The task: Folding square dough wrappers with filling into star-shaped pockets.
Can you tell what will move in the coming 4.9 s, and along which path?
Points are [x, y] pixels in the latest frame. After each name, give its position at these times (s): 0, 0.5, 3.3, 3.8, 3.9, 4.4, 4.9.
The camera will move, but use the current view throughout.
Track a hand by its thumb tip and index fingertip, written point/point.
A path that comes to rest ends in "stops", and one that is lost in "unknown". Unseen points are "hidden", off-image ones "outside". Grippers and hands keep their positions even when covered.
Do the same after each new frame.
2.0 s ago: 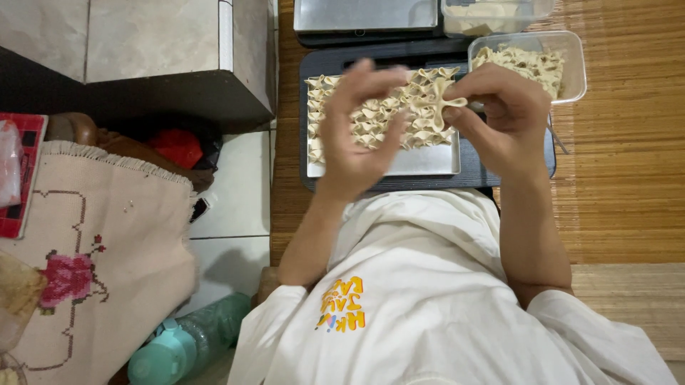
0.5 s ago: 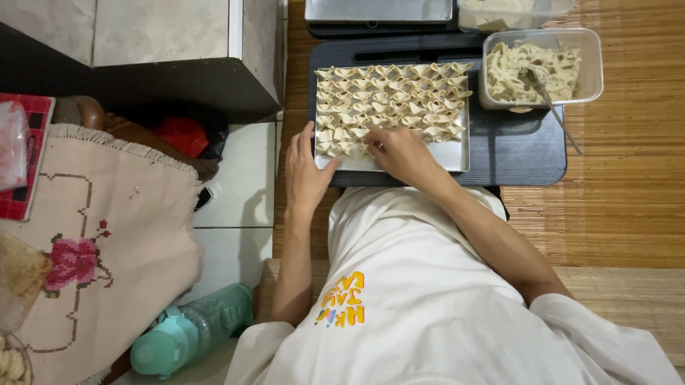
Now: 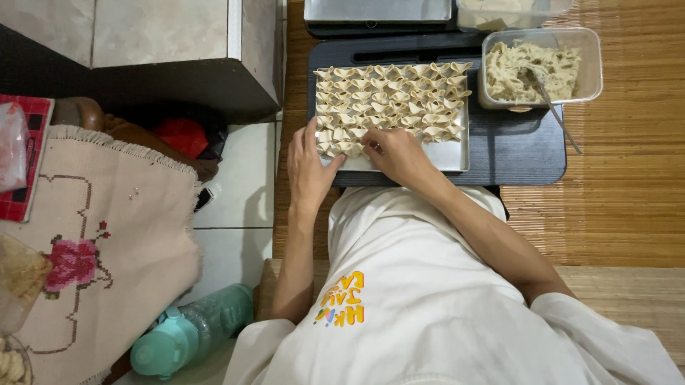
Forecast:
left hand: [342, 157]/[315, 118] [350, 160]/[320, 117] [361, 157]/[329, 110] [357, 149]/[324, 109] [357, 147]/[323, 108] [355, 157]/[328, 122] [356, 159]/[330, 127]

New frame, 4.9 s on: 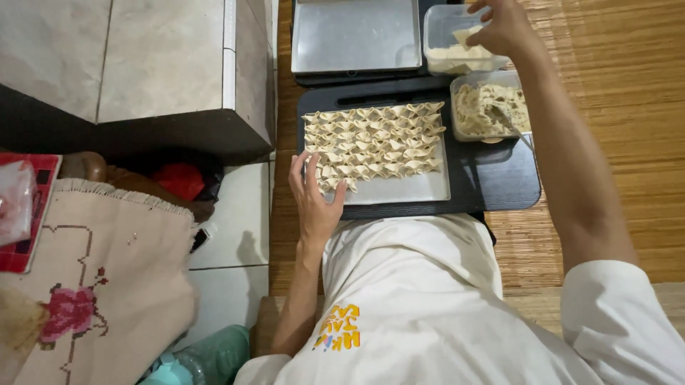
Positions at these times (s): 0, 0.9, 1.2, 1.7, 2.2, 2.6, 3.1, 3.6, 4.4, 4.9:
square dough wrapper: [467, 37] [401, 179] [384, 169] [377, 167] [382, 159] [382, 159] [382, 158] [390, 155] [425, 122] [426, 122]
metal fork: [513, 127] [513, 127] [513, 127] [541, 138] [555, 108] [566, 105] [595, 104] [613, 96] [533, 132] [543, 140]
left hand: [344, 184]/[318, 155] [394, 184]/[399, 174] [380, 178]/[381, 164] [373, 177]/[372, 157] [381, 171]/[378, 143] [382, 173]/[379, 144] [381, 173]/[377, 144] [385, 166]/[384, 137] [412, 137]/[422, 101] [414, 136]/[422, 101]
right hand: [467, 46]/[470, 12] [413, 182]/[401, 156] [488, 148]/[500, 123] [543, 158]/[544, 133] [550, 98]/[551, 101] [570, 89]/[565, 91] [623, 91]/[606, 90] [661, 94]/[645, 92] [573, 112]/[560, 112] [572, 116]/[558, 115]

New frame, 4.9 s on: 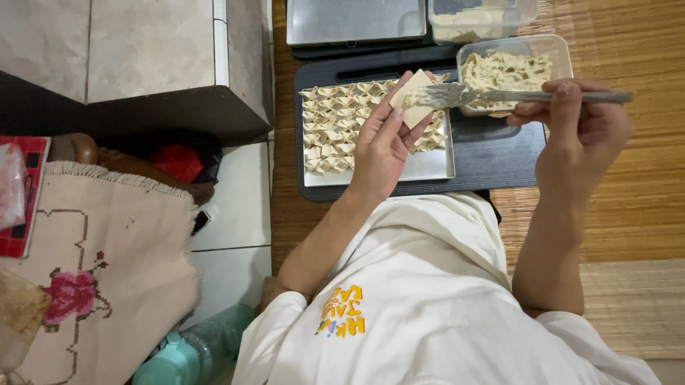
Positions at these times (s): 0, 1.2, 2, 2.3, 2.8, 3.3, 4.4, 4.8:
square dough wrapper: [415, 98] [402, 86] [394, 84] [394, 85] [389, 84] [383, 106] [384, 113] [391, 105]
metal fork: [521, 95] [484, 106] [494, 97] [479, 99] [528, 81] [567, 70] [561, 66] [582, 56]
left hand: [402, 112]/[411, 76] [392, 105]/[386, 73] [382, 101]/[368, 58] [383, 101]/[368, 57] [375, 100]/[358, 57] [372, 120]/[360, 82] [374, 127]/[362, 88] [377, 120]/[370, 78]
right hand: [563, 84]/[550, 85] [528, 118]/[525, 106] [540, 108]/[537, 99] [523, 108]/[520, 100] [575, 96]/[569, 89] [590, 64]/[583, 70] [584, 61]/[576, 61] [631, 61]/[621, 58]

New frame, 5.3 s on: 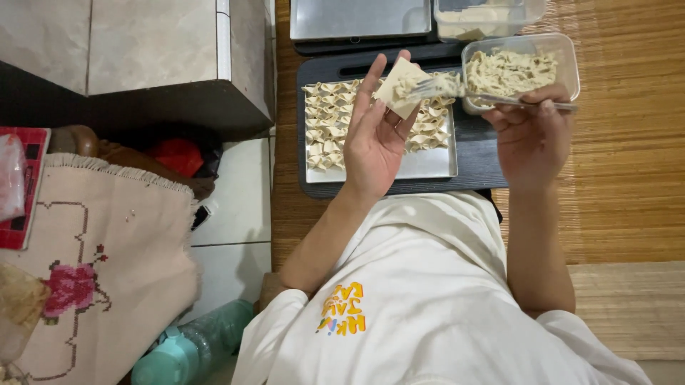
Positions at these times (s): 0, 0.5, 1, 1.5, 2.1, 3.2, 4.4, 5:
square dough wrapper: [404, 88] [405, 85] [395, 82] [412, 78] [395, 75] [392, 75] [392, 78] [398, 80]
metal fork: [489, 96] [472, 100] [474, 96] [510, 82] [493, 89] [492, 84] [504, 98] [581, 72]
left hand: [385, 106]/[383, 58] [385, 99]/[388, 55] [376, 93]/[380, 54] [390, 96]/[397, 66] [379, 90]/[388, 58] [374, 88]/[378, 55] stops
right hand: [546, 103]/[535, 99] [519, 110]/[513, 101] [522, 105]/[517, 95] [560, 92]/[559, 81] [543, 97]/[540, 88] [541, 97]/[540, 85] [555, 102]/[554, 93] [608, 83]/[613, 74]

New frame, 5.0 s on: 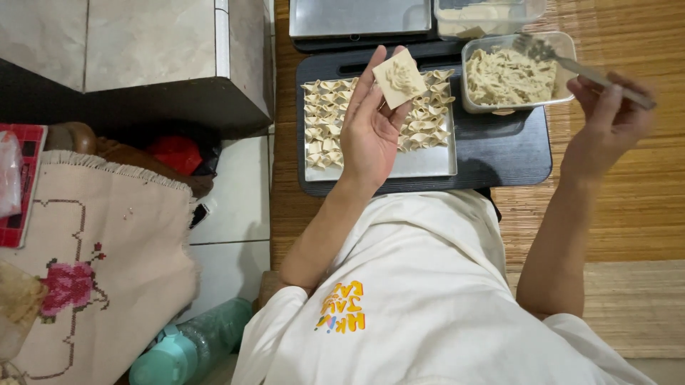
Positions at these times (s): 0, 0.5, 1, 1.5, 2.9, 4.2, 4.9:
square dough wrapper: [399, 78] [410, 95] [410, 94] [407, 96] [426, 113] stops
metal fork: [583, 72] [557, 83] [556, 92] [544, 100] stops
left hand: [379, 90]/[382, 52] [392, 106]/[397, 67] [398, 119]/[394, 65] [404, 119]/[378, 93] [424, 130]/[397, 92] [431, 130]/[398, 77] [423, 128]/[386, 69]
right hand: [609, 83]/[615, 74] [580, 80]/[580, 82] [586, 90]/[630, 77] [436, 130]/[432, 119] [435, 140]/[458, 110] [441, 119]/[450, 114] [439, 125]/[462, 119]

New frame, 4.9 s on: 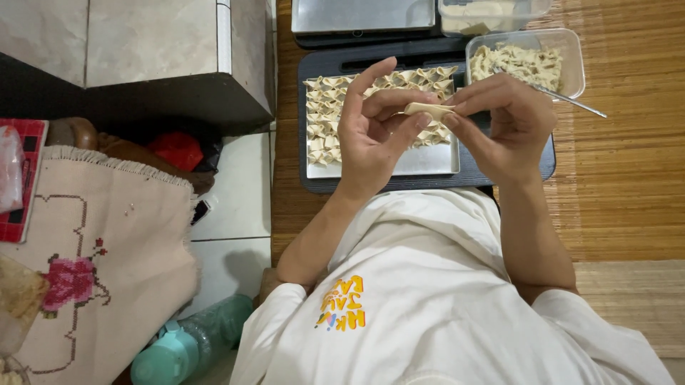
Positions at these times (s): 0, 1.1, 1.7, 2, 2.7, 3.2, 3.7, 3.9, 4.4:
square dough wrapper: [430, 110] [425, 90] [435, 97] [436, 96] [435, 98] [432, 101] [425, 102] [429, 107] [435, 108]
left hand: [427, 124]/[390, 64] [422, 106]/[409, 80] [420, 108]/[408, 79] [412, 105]/[406, 80] [440, 144]/[417, 64] [442, 136]/[417, 71] [436, 124]/[408, 69] [440, 125]/[416, 69] [443, 129]/[420, 69]
right hand: [443, 121]/[466, 115] [438, 114]/[436, 116] [450, 106]/[475, 80] [461, 103]/[472, 80] [462, 93]/[472, 65] [453, 103]/[470, 83] [436, 127]/[453, 107] [436, 123]/[454, 109] [452, 114]/[467, 104]

